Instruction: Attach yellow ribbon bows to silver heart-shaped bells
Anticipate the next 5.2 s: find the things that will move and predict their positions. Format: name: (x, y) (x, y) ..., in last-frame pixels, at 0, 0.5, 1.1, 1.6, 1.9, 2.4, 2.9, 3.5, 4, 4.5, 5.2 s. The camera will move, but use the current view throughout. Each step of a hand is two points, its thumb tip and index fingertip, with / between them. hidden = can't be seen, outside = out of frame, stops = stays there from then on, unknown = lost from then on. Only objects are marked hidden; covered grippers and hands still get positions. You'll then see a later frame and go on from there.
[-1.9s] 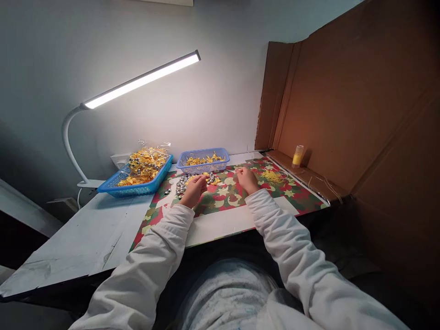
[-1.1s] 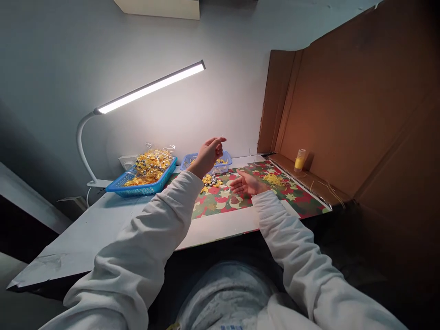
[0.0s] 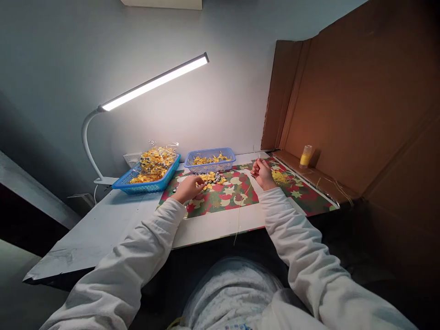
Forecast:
left hand: (206, 185)/(204, 187) (208, 190)/(204, 188) (225, 182)/(215, 178) (227, 186)/(224, 177) (227, 185)/(225, 178) (224, 184)/(222, 177) (222, 182)/(220, 176) (225, 185)/(222, 184) (220, 178)/(213, 178) (219, 181)/(218, 174) (220, 183)/(219, 175)
right hand: (255, 155)/(258, 163) (236, 166)/(240, 170) (225, 175)/(226, 177) (225, 177)/(226, 177) (225, 178)/(225, 179) (225, 177)/(226, 177) (227, 175)/(227, 175) (228, 174)/(227, 175) (225, 176)/(226, 177) (223, 182)/(222, 184) (224, 183)/(221, 186)

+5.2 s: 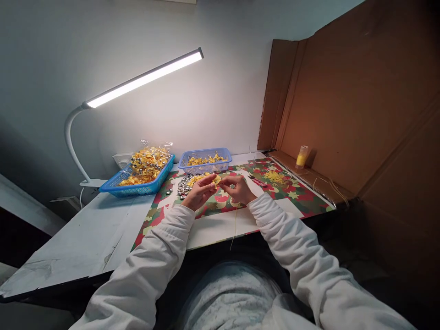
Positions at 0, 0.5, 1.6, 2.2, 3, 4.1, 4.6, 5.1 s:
yellow ribbon bow: (217, 181) (217, 181) (217, 180) (217, 181) (217, 182) (218, 181) (218, 183) (223, 193)
needle with yellow thread: (236, 215) (236, 215) (235, 215) (235, 216) (235, 216) (235, 215) (235, 215) (243, 161)
left hand: (215, 185)/(215, 176) (215, 185)/(214, 176) (215, 185)/(215, 176) (215, 185)/(215, 176) (217, 187)/(218, 178) (218, 186)/(218, 177) (221, 189)/(221, 179) (221, 198)/(224, 189)
right hand: (220, 185)/(217, 188) (219, 184)/(217, 187) (220, 185)/(217, 187) (220, 185)/(218, 187) (220, 187)/(219, 189) (217, 184)/(217, 187) (218, 185)/(216, 185) (259, 120)/(257, 124)

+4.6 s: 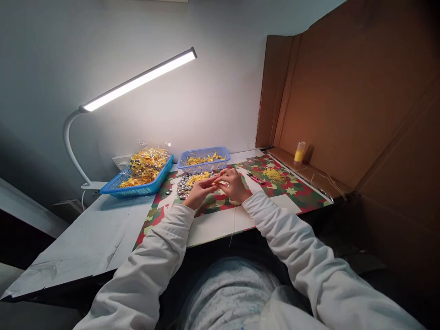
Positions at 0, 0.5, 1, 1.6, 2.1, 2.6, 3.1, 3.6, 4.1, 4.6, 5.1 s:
yellow ribbon bow: (217, 182) (222, 192) (207, 176) (116, 146) (105, 148) (126, 156) (166, 142) (180, 106) (192, 94) (193, 131) (207, 163)
needle with yellow thread: (234, 213) (240, 159) (238, 151) (131, 187) (121, 194) (149, 197) (170, 174) (181, 140) (198, 133) (213, 145) (214, 169)
left hand: (219, 187)/(219, 177) (220, 197)/(223, 188) (201, 179)/(206, 171) (124, 155)/(119, 136) (112, 156)/(107, 137) (129, 163)/(127, 146) (164, 146)/(173, 136) (178, 106)/(181, 102) (187, 79)/(191, 86) (197, 139)/(203, 129) (208, 168)/(215, 158)
right hand: (217, 183)/(215, 184) (253, 118)/(252, 122) (251, 114)/(250, 116) (226, 184)/(222, 180) (234, 172)/(229, 173) (254, 166)/(246, 166) (247, 176)/(247, 175) (259, 175)/(256, 169) (217, 174)/(211, 190) (246, 132)/(244, 131) (224, 166)/(220, 160)

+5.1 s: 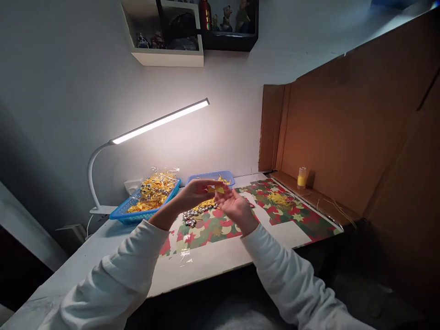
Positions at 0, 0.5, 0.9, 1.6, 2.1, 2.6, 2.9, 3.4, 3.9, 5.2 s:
yellow ribbon bow: (218, 190) (220, 204) (216, 223) (214, 223) (214, 223) (214, 223) (214, 223) (214, 223) (214, 223) (215, 213)
needle with yellow thread: (221, 194) (245, 186) (252, 186) (219, 209) (209, 210) (209, 210) (209, 210) (209, 210) (212, 205) (222, 196)
silver heart-shaped bell: hidden hidden hidden (195, 221) (204, 209) (206, 208) (206, 208) (207, 208) (210, 202) (221, 229)
left hand: (217, 194)/(223, 184) (211, 217)/(217, 206) (216, 230)/(223, 221) (195, 227)/(195, 225) (204, 212)/(204, 211) (206, 211)/(207, 209) (205, 211)/(207, 209) (206, 211)/(208, 206) (212, 201)/(209, 204) (217, 217)/(213, 216)
right hand: (231, 190)/(227, 185) (274, 163)/(275, 164) (274, 147)/(273, 151) (216, 201)/(218, 203) (211, 212)/(212, 216) (210, 213)/(211, 216) (211, 213)/(212, 216) (210, 213)/(212, 216) (212, 204)/(211, 206) (224, 181)/(229, 190)

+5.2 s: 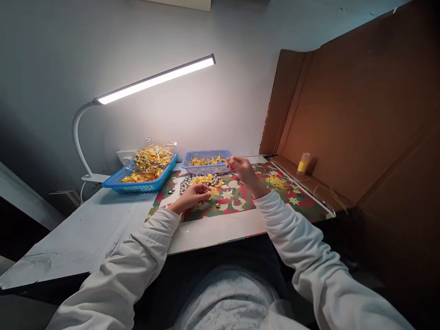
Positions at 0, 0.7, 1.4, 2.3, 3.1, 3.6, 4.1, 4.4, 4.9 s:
yellow ribbon bow: (213, 191) (227, 181) (262, 178) (216, 173) (216, 181) (216, 182) (213, 184) (213, 184) (211, 181)
needle with yellow thread: (221, 174) (219, 194) (242, 202) (220, 185) (220, 188) (219, 188) (217, 188) (217, 187) (217, 183)
silver heart-shaped bell: (217, 205) (217, 205) (244, 232) (224, 201) stops
left hand: (214, 195)/(210, 193) (208, 192)/(208, 188) (209, 190)/(208, 190) (214, 173)/(211, 180) (216, 182)/(211, 188) stops
right hand: (226, 158)/(230, 168) (221, 173)/(224, 181) (260, 171)/(261, 174) (218, 165)/(219, 174) (219, 179)/(224, 186) (219, 181)/(221, 187) (217, 183)/(222, 188) (215, 181)/(218, 189) (213, 180)/(218, 179)

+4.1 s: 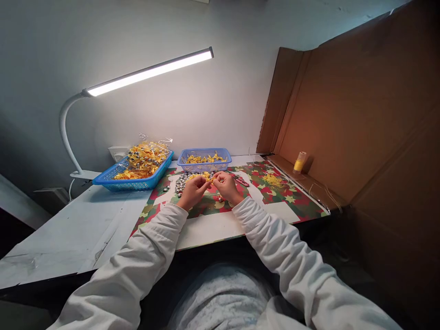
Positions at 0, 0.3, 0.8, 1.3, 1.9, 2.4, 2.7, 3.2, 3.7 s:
yellow ribbon bow: (210, 182) (210, 181) (208, 178) (209, 188) (211, 186) (208, 184) (210, 183) (204, 205) (211, 210)
needle with yellow thread: (213, 186) (213, 185) (213, 181) (224, 172) (251, 159) (213, 185) (214, 184) (226, 174) (226, 180)
left hand: (213, 182)/(209, 188) (212, 182)/(208, 186) (210, 181)/(207, 185) (212, 190)/(209, 195) (213, 188)/(208, 193) (211, 184)/(208, 189) (215, 186)/(207, 189) (197, 207)/(198, 208) (206, 210)/(215, 211)
right hand: (214, 181)/(218, 186) (212, 179)/(214, 186) (209, 178)/(215, 176) (240, 153)/(240, 160) (271, 123)/(271, 132) (214, 184)/(213, 185) (214, 185)/(213, 186) (244, 142)/(245, 141) (236, 159)/(235, 158)

